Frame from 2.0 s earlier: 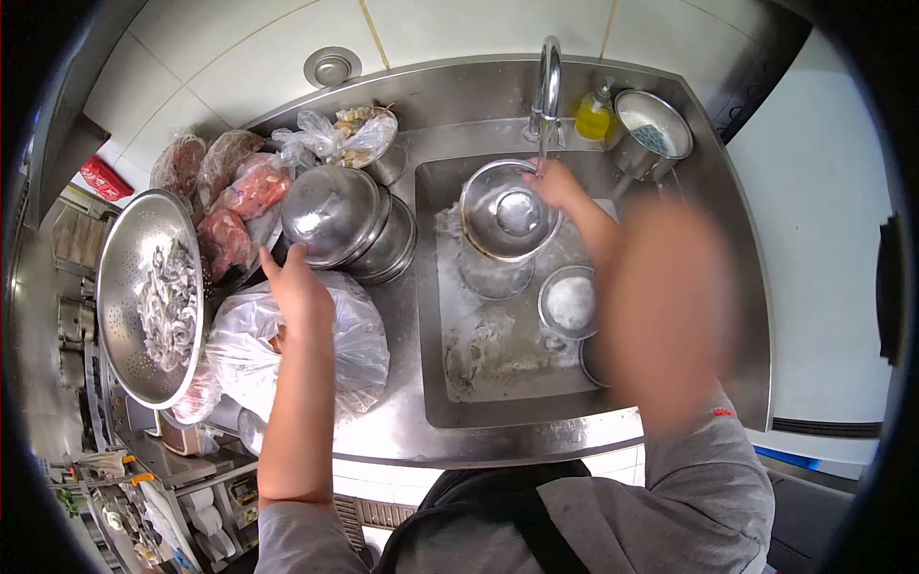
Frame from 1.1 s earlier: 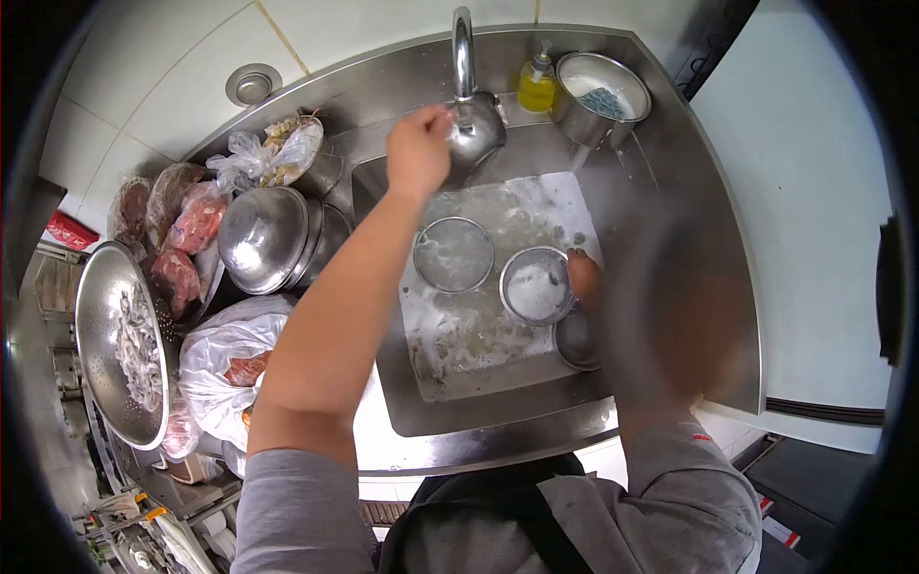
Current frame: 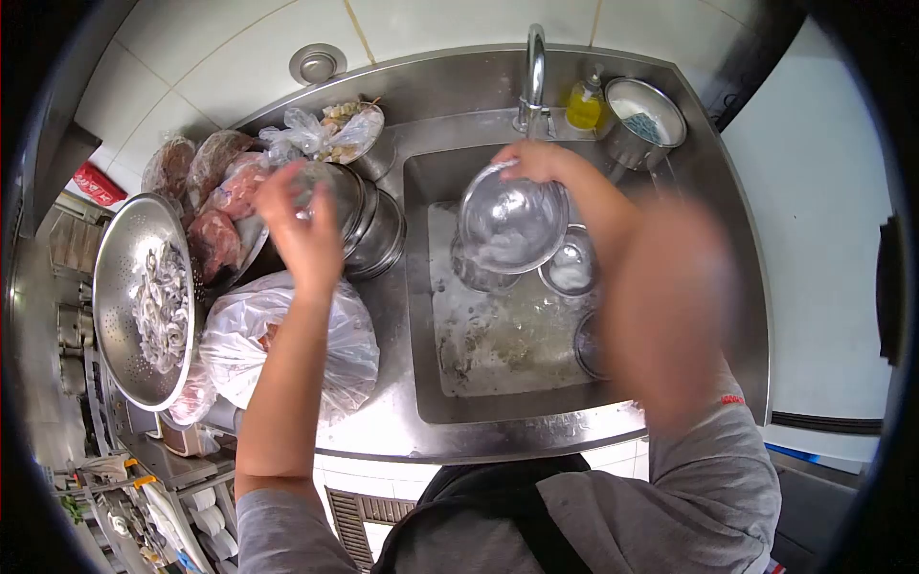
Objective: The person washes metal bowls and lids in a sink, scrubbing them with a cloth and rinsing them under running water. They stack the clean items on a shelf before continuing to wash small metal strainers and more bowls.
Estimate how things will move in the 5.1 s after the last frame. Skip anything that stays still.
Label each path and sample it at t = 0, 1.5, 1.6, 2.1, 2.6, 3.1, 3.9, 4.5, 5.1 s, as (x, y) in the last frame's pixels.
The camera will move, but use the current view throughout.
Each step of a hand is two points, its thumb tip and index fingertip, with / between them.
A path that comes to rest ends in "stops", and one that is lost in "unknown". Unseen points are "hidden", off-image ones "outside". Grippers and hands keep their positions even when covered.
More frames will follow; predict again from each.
steel bowl: (513, 217) (552, 168) (540, 162) (282, 183) (318, 216) (318, 216) (318, 216) hidden hidden
steel bowl: (570, 261) (567, 256) (567, 252) (513, 209) (518, 217) (518, 161) (326, 148) (310, 210) (305, 209)
steel bowl: hidden hidden hidden (564, 244) (564, 244) (564, 244) (558, 225) (520, 186) (507, 204)
left hand: (326, 180)/(300, 161) (530, 147)/(525, 144) (506, 137)/(504, 135) (238, 177)/(265, 171) (345, 202)/(327, 184) (521, 119)/(530, 125) (256, 159)/(292, 147) (263, 209)/(268, 216) (287, 362)/(271, 340)
right hand: (500, 174)/(493, 162) (594, 246)/(601, 237) (592, 243)/(598, 232) (537, 175)/(527, 159) (507, 168)/(492, 157) (565, 196)/(566, 177) (566, 219)/(565, 217) (549, 139)/(543, 148) (512, 245)/(507, 237)

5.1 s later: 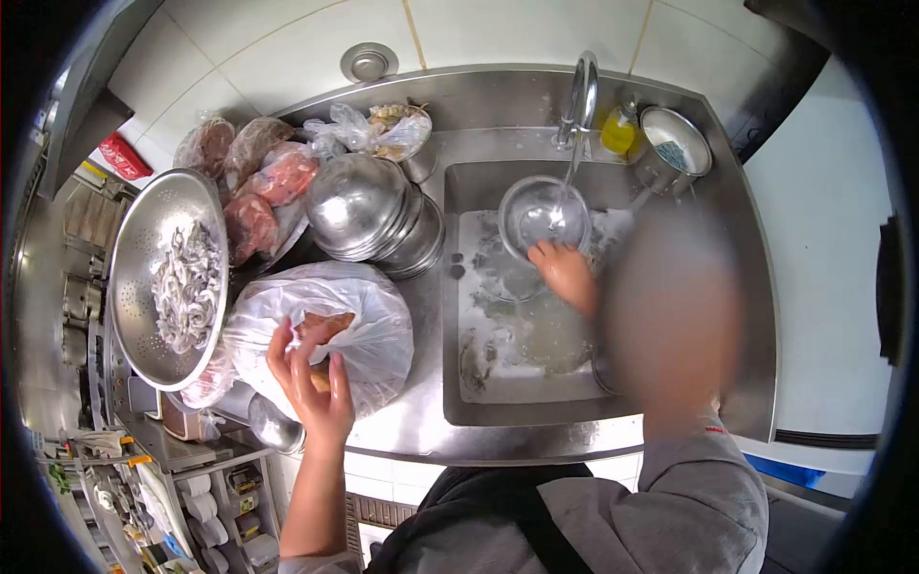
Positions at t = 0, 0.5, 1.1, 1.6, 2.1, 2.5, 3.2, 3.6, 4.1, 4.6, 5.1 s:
steel bowl: (544, 218) (548, 189) (349, 201) (349, 201) (349, 201) hidden hidden hidden hidden hidden hidden
tall stack of steel bowls: (373, 215) (373, 215) (373, 215) (373, 215) (373, 215) (366, 212) (404, 212) (422, 229) (433, 189) (441, 144) (448, 134)
short stack of steel bowls: hidden hidden hidden hidden hidden hidden hidden hidden (446, 255) (453, 214) (443, 208)
left hand: (332, 351)/(319, 327) (288, 435)/(281, 422) (287, 439)/(283, 427) (319, 455)/(315, 442) (394, 532)/(387, 523) (295, 206)/(292, 199) (339, 181)/(332, 187) (363, 184)/(370, 200) (372, 186)/(377, 191) (437, 177)/(421, 128) (442, 118)/(463, 99)
right hand: (547, 258)/(543, 250) (583, 157)/(579, 153) (441, 188)/(443, 181) (549, 172)/(547, 170) (576, 136)/(599, 127) (437, 211)/(439, 219) (475, 216)/(459, 225) (477, 227)/(461, 236) (471, 192)/(472, 194) (450, 155)/(462, 158) (452, 154)/(460, 146)

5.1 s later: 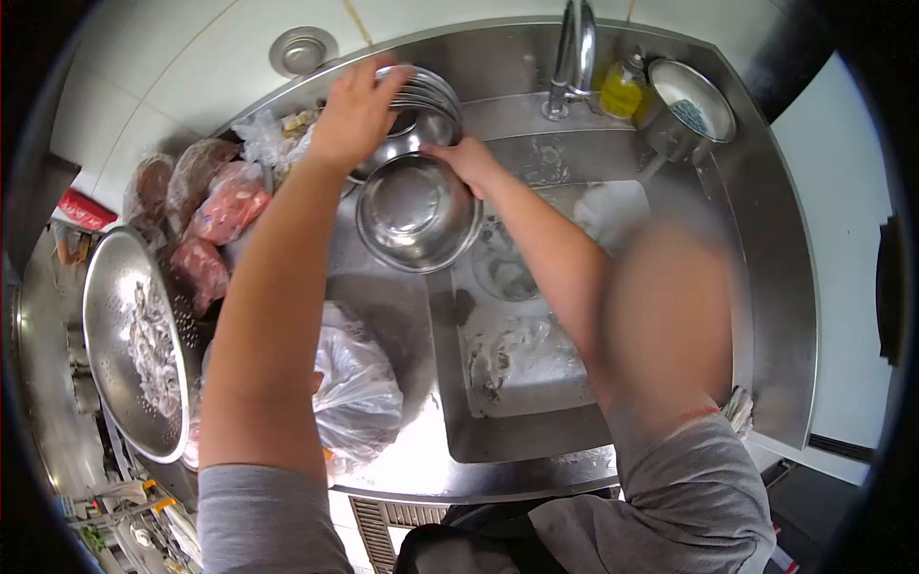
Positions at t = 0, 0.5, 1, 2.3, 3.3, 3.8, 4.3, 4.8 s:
tall stack of steel bowls: (405, 121) (417, 136) (400, 196) outside (215, 545) (208, 550) (335, 551) (343, 536)
short stack of steel bowls: (416, 212) (413, 239) (498, 360) (545, 474) (269, 474) (320, 476) (488, 493) outside
left hand: (392, 102)/(417, 71) (402, 102)/(419, 76) (302, 250)/(320, 226) outside (220, 559)/(213, 559) (220, 564)/(203, 564) (306, 538)/(297, 529) (315, 537)/(320, 508)
right hand: (417, 143)/(428, 131) (428, 168)/(437, 163) (516, 322)/(535, 269) (613, 446)/(577, 445) (270, 461)/(271, 452) (348, 488)/(327, 474) (546, 520)/(518, 492) outside

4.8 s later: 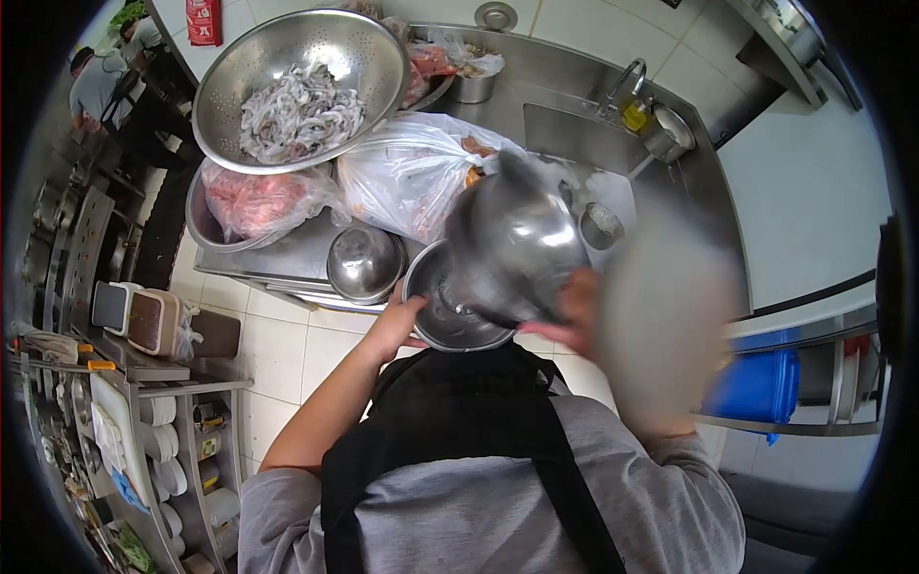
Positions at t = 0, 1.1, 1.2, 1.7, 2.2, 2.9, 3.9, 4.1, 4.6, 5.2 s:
tall stack of steel bowls: (452, 298) (489, 283) (511, 246) (702, 238) (686, 149) hidden outside outside outside outside
left hand: (427, 292)/(421, 282) (473, 267)/(425, 232) (517, 268)/(459, 170) (638, 348)/(788, 279) (622, 148)/(662, 85) unknown
right hand: (527, 334)/(545, 302) (509, 294)/(498, 282) (527, 257)/(513, 243) (719, 180)/(724, 159) (760, 199)/(764, 188) unknown

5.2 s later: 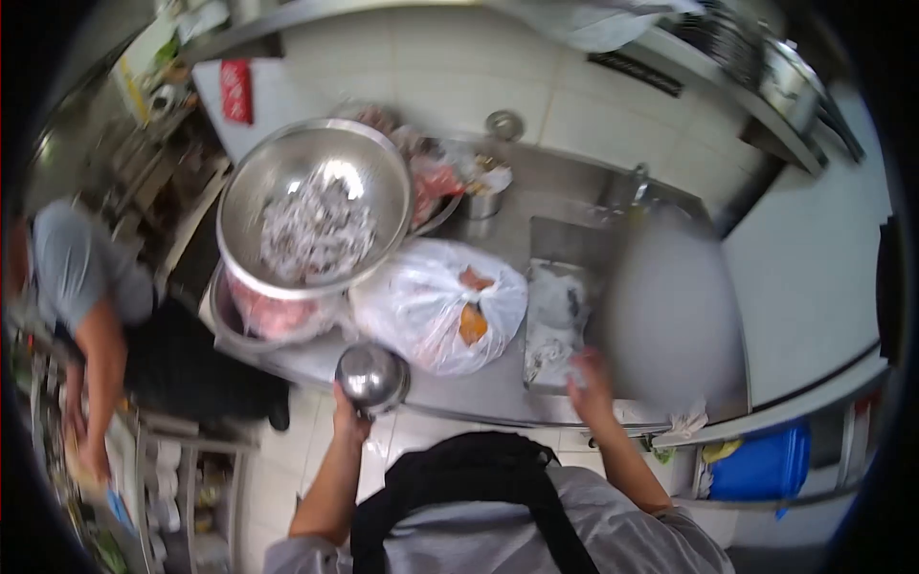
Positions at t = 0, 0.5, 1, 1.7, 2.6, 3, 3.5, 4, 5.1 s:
stack of small steel bowls: (372, 377) (349, 390) (691, 90) (699, 35) hidden hidden hidden hidden hidden
crumpled clear plastic bag: (550, 356) (550, 356) (550, 356) (550, 356) (550, 356) (538, 346) (604, 317) (581, 335) hidden
small metal strainer cup: (613, 333) (613, 333) (613, 333) (613, 333) (613, 333) (613, 333) (613, 333) hidden (593, 346)
left hand: (334, 379)/(354, 377) (308, 386)/(330, 376) (630, 33)/(641, 49) (690, 66)/(672, 83) (548, 379)/(550, 349) (548, 355)/(546, 334) (543, 354)/(541, 342) stops
right hand: (571, 378)/(574, 362) (552, 408)/(556, 396) (618, 392)/(622, 382) (660, 394)/(663, 386) (604, 385)/(605, 378) (533, 361)/(539, 339) (606, 320)/(601, 319) (577, 316)/(603, 318) (587, 342)/(589, 333)

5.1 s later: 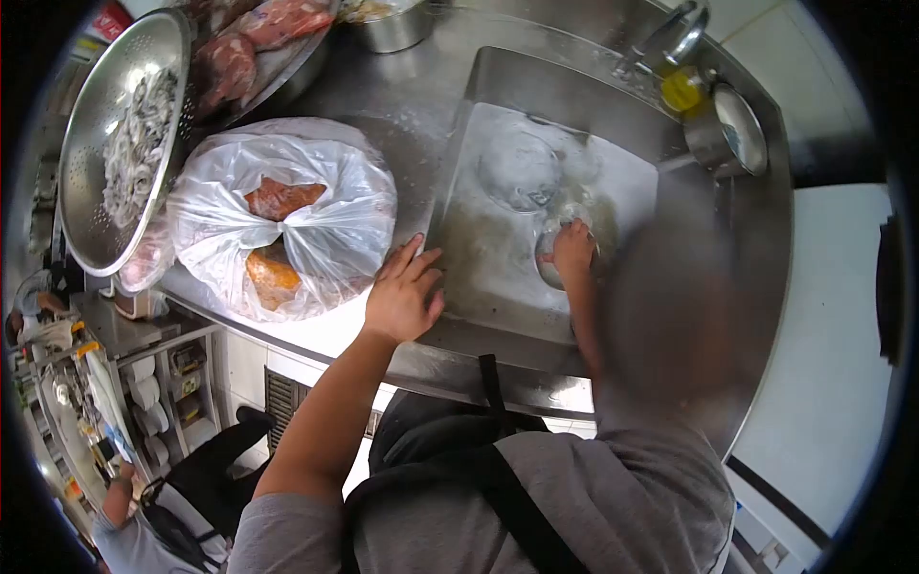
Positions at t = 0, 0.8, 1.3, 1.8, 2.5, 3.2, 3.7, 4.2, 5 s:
crumpled clear plastic bag: hidden (640, 208) (576, 211) (594, 246) (566, 276) (590, 247) (502, 84) outside outside
small metal strainer cup: (564, 255) (510, 274) (510, 274) (510, 274) (510, 274) (510, 274) (510, 274) (510, 274) (509, 266)
left hand: (437, 289)/(436, 274) (435, 289)/(435, 277) (503, 235)/(503, 212) (559, 221)/(576, 214) (536, 216)/(553, 217) (595, 263)/(588, 222) (446, 283)/(449, 242) (447, 286)/(454, 256) (439, 278)/(445, 258)
right hand: (560, 244)/(566, 232) (657, 202)/(649, 187) (639, 210)/(616, 194) (603, 253)/(599, 230) (606, 263)/(606, 247) (586, 245)/(597, 207) (514, 92)/(519, 73) (345, 14)/outside (523, 265)/(527, 269)

